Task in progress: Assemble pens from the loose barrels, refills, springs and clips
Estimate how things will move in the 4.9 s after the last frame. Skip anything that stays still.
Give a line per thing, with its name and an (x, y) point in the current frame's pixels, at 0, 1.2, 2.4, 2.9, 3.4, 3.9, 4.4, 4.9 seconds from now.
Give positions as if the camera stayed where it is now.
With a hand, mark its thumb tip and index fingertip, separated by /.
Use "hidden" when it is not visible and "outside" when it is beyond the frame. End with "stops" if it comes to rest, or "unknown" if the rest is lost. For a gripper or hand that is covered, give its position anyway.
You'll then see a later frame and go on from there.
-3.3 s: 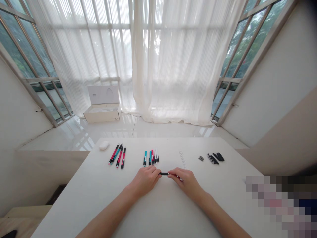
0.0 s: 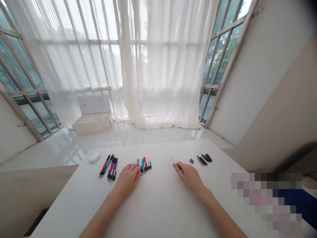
teal pen barrel: (138, 162) (137, 169) (152, 180) (151, 179) (151, 179) (151, 180) (151, 180) (152, 182)
thin white pen refill: hidden (180, 163) (167, 177) (162, 176) (158, 178) (158, 179) (157, 180) (157, 183)
left hand: (140, 172)/(141, 169) (138, 171)/(140, 166) (151, 183)/(152, 182) (150, 182)/(150, 182) (150, 182)/(150, 182) (151, 183)/(150, 183) (151, 183)/(150, 183) (152, 186)/(152, 185)
right hand: (176, 164)/(180, 173) (186, 166)/(186, 170) (162, 180)/(163, 181) (164, 178)/(164, 176) (163, 178)/(162, 180) (162, 181)/(161, 183) (162, 181)/(159, 184) (162, 183)/(160, 186)

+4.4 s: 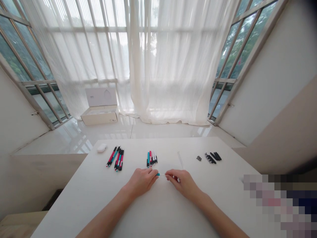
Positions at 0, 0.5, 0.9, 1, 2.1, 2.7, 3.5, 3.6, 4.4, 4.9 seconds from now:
small dark spring: hidden hidden hidden hidden (183, 161) (165, 175) (162, 177) (162, 177) (162, 176) (161, 174)
black pen grip section: hidden hidden hidden hidden hidden hidden hidden hidden (220, 156) (212, 147)
right hand: (168, 176)/(165, 179) (168, 178)/(165, 181) (168, 177)/(166, 178) (175, 169)/(173, 170) (185, 163)/(184, 164) (169, 176)/(168, 178) (190, 158)/(188, 157) (207, 154)/(205, 153) (218, 159)/(219, 159) (213, 152)/(214, 151)

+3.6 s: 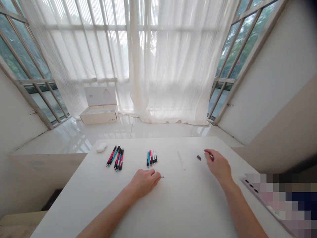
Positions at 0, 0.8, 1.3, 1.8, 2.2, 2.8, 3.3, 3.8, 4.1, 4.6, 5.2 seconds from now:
teal pen barrel: (157, 177) (156, 176) (155, 174) (153, 170) (153, 171) (154, 172) (155, 174) stops
thin white pen refill: (162, 177) (162, 176) (161, 173) (159, 169) (159, 170) (159, 171) hidden hidden hidden hidden hidden
small dark spring: (162, 177) (162, 176) (161, 173) (158, 169) (158, 170) (159, 171) hidden hidden hidden hidden hidden
black pen grip section: hidden (219, 155) (212, 146) (170, 168) (167, 170) (165, 171) (162, 174) stops
left hand: (158, 179)/(156, 180) (158, 179)/(156, 179) (157, 175)/(155, 176) (155, 171)/(154, 172) (156, 172)/(155, 174) (156, 174)/(156, 174) (157, 176)/(159, 174) (158, 177)/(159, 177) stops
right hand: (206, 154)/(204, 152) (217, 158)/(218, 159) (212, 151)/(213, 150) (175, 170)/(172, 169) (171, 173)/(168, 172) (170, 173)/(167, 173) (166, 176)/(165, 176) (166, 175)/(165, 177) (166, 176)/(166, 180) (166, 177)/(168, 182) (169, 175)/(168, 175)

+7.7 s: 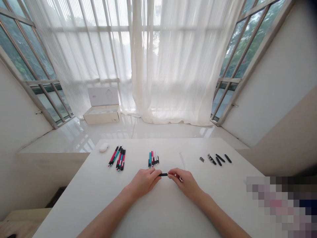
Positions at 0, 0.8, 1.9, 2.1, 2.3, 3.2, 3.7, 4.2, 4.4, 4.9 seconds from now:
teal pen barrel: (158, 175) (158, 176) (160, 172) (159, 173) (159, 173) (130, 153) (128, 157) stops
teal pen barrel: (150, 159) (150, 159) (150, 159) (150, 159) (150, 159) (150, 159) (150, 159) (149, 160) (152, 164) (152, 167)
black pen grip section: (164, 175) (163, 176) (167, 173) (166, 174) (166, 174) (132, 149) stops
left hand: (160, 178)/(161, 175) (160, 179)/(158, 178) (159, 174)/(161, 173) (159, 174)/(159, 174) (158, 174)/(160, 174) (136, 162)/(143, 156) (148, 165)/(147, 165) (148, 164)/(153, 160) (151, 168)/(156, 164) (153, 172)/(158, 169)
right hand: (170, 175)/(168, 177) (170, 177)/(169, 179) (172, 173)/(178, 182) (171, 173)/(178, 183) (171, 172)/(179, 182) (180, 165)/(182, 171) (189, 164)/(188, 164) (191, 163)/(190, 164) (192, 163)/(192, 165) (193, 160)/(193, 162)

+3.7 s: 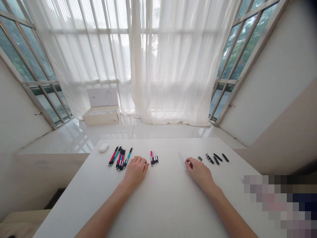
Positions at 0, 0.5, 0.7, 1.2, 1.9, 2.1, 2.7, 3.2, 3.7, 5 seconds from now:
teal pen barrel: (149, 159) (149, 160) (152, 164) (151, 166) (158, 173) (157, 173) (158, 174) (157, 173) (161, 178) (160, 174)
thin white pen refill: hidden hidden (188, 161) (189, 155) (174, 169) (172, 171) (173, 170) (166, 173) (166, 180) (164, 175)
left hand: (147, 164)/(146, 165) (147, 164)/(152, 160) (150, 167)/(155, 163) (153, 171)/(157, 168) (157, 176)/(156, 176) (157, 176)/(156, 175) (157, 176)/(156, 176) (157, 175)/(156, 175) (161, 182)/(160, 181) (159, 178)/(160, 176)
right hand: (187, 163)/(186, 164) (190, 163)/(189, 164) (190, 163)/(191, 164) (191, 159)/(191, 161) (173, 170)/(175, 171) (171, 173)/(172, 174) (172, 172)/(172, 174) (171, 176)/(166, 176) (167, 180)/(165, 182) (168, 176)/(168, 179)

